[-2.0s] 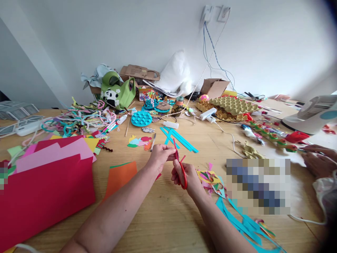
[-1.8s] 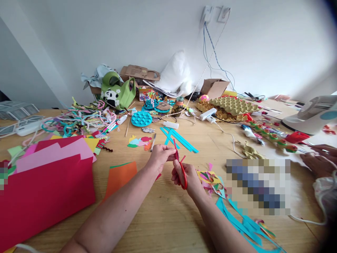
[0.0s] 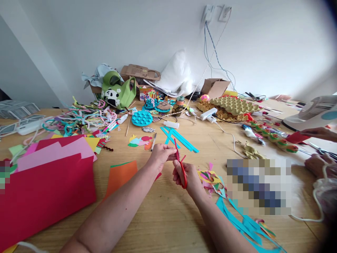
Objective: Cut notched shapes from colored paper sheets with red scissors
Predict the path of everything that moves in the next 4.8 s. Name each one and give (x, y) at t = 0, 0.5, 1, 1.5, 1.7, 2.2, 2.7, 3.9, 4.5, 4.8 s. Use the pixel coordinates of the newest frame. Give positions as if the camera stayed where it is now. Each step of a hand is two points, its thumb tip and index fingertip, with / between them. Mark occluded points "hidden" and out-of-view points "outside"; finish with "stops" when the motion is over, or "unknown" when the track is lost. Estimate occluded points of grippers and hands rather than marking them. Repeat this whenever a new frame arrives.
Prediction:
red scissors: (183, 171) (191, 166) (206, 161) (201, 167) (195, 168) (194, 169) (197, 167) (205, 161) stops
small red paper cutout: (176, 148) (174, 149) (177, 157) (179, 161) (177, 160) (181, 158) (181, 158) (181, 153) (178, 148) (177, 149)
thin red paper strip: hidden hidden (187, 168) (187, 168) (187, 168) (187, 168) (189, 164) (191, 157) (188, 155) (188, 153)
left hand: (177, 151)/(177, 151) (175, 148)/(174, 148) (176, 158)/(176, 160) (174, 162)/(176, 164) (173, 160)/(174, 162) (175, 161)/(176, 161) (174, 158)/(175, 159) (192, 158)/(189, 159) (186, 148)/(183, 150) (183, 147)/(180, 147)
right hand: (172, 161)/(173, 174) (184, 154)/(180, 168) (198, 148)/(193, 159) (200, 164)/(196, 161) (195, 165)/(192, 162) (192, 166)/(191, 165) (197, 164)/(193, 161) (191, 161)/(195, 160) (188, 159)/(192, 159) (189, 158)/(192, 159)

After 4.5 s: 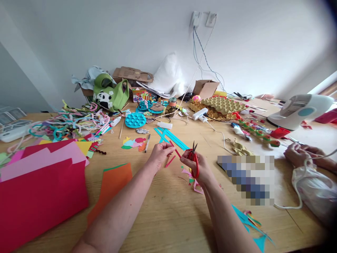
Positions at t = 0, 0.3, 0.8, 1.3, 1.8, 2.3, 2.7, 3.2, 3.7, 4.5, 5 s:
red scissors: (194, 159) (194, 158) (192, 158) (191, 158) (191, 161) (191, 160) (193, 159) (191, 158) (187, 159) (182, 160) (194, 159)
small red paper cutout: (171, 148) (169, 149) (172, 150) (172, 150) (173, 150) (171, 148) (171, 148) (174, 147) (168, 146) (172, 156) (174, 149)
thin red paper strip: (179, 155) (178, 153) (179, 151) (179, 151) (176, 150) (174, 151) (176, 148) (178, 147) (175, 150) (176, 155) (174, 146)
left hand: (177, 148)/(175, 149) (175, 146)/(172, 147) (178, 147)/(175, 147) (178, 149)/(176, 148) (177, 147)/(176, 149) (174, 144)/(173, 146) (172, 145)/(173, 144) (179, 153)/(181, 144) (175, 147)/(173, 143) (178, 150)/(176, 153) (179, 150)/(177, 151)
right hand: (180, 158)/(184, 158) (180, 157)/(184, 158) (185, 154)/(186, 160) (185, 154)/(184, 162) (177, 157)/(182, 159) (176, 158)/(181, 158) (178, 157)/(182, 158) (183, 156)/(185, 161) unknown

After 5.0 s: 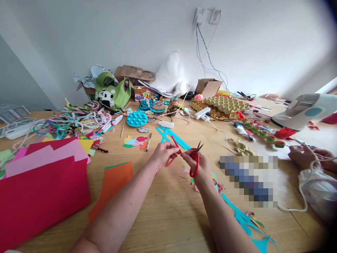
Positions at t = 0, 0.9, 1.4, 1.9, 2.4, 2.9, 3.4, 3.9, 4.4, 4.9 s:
red scissors: (196, 158) (192, 159) (193, 160) (185, 166) stops
small red paper cutout: (176, 148) (176, 149) (176, 150) (171, 145) stops
thin red paper strip: (176, 145) (177, 144) (178, 141) (171, 138) (168, 138) (168, 139) (168, 139) (169, 138) (170, 136) (170, 135)
left hand: (180, 149)/(179, 150) (179, 145)/(178, 146) (181, 146)/(179, 147) (173, 141)/(172, 141) (171, 142)/(170, 142) (171, 142)/(170, 142) (172, 141)/(170, 142) (172, 141)/(171, 142) (173, 140)/(171, 142) (175, 139)/(172, 141)
right hand: (183, 153)/(186, 156) (179, 156)/(183, 157) (179, 156)/(184, 156) (176, 156)/(174, 168) (173, 157)/(174, 172) stops

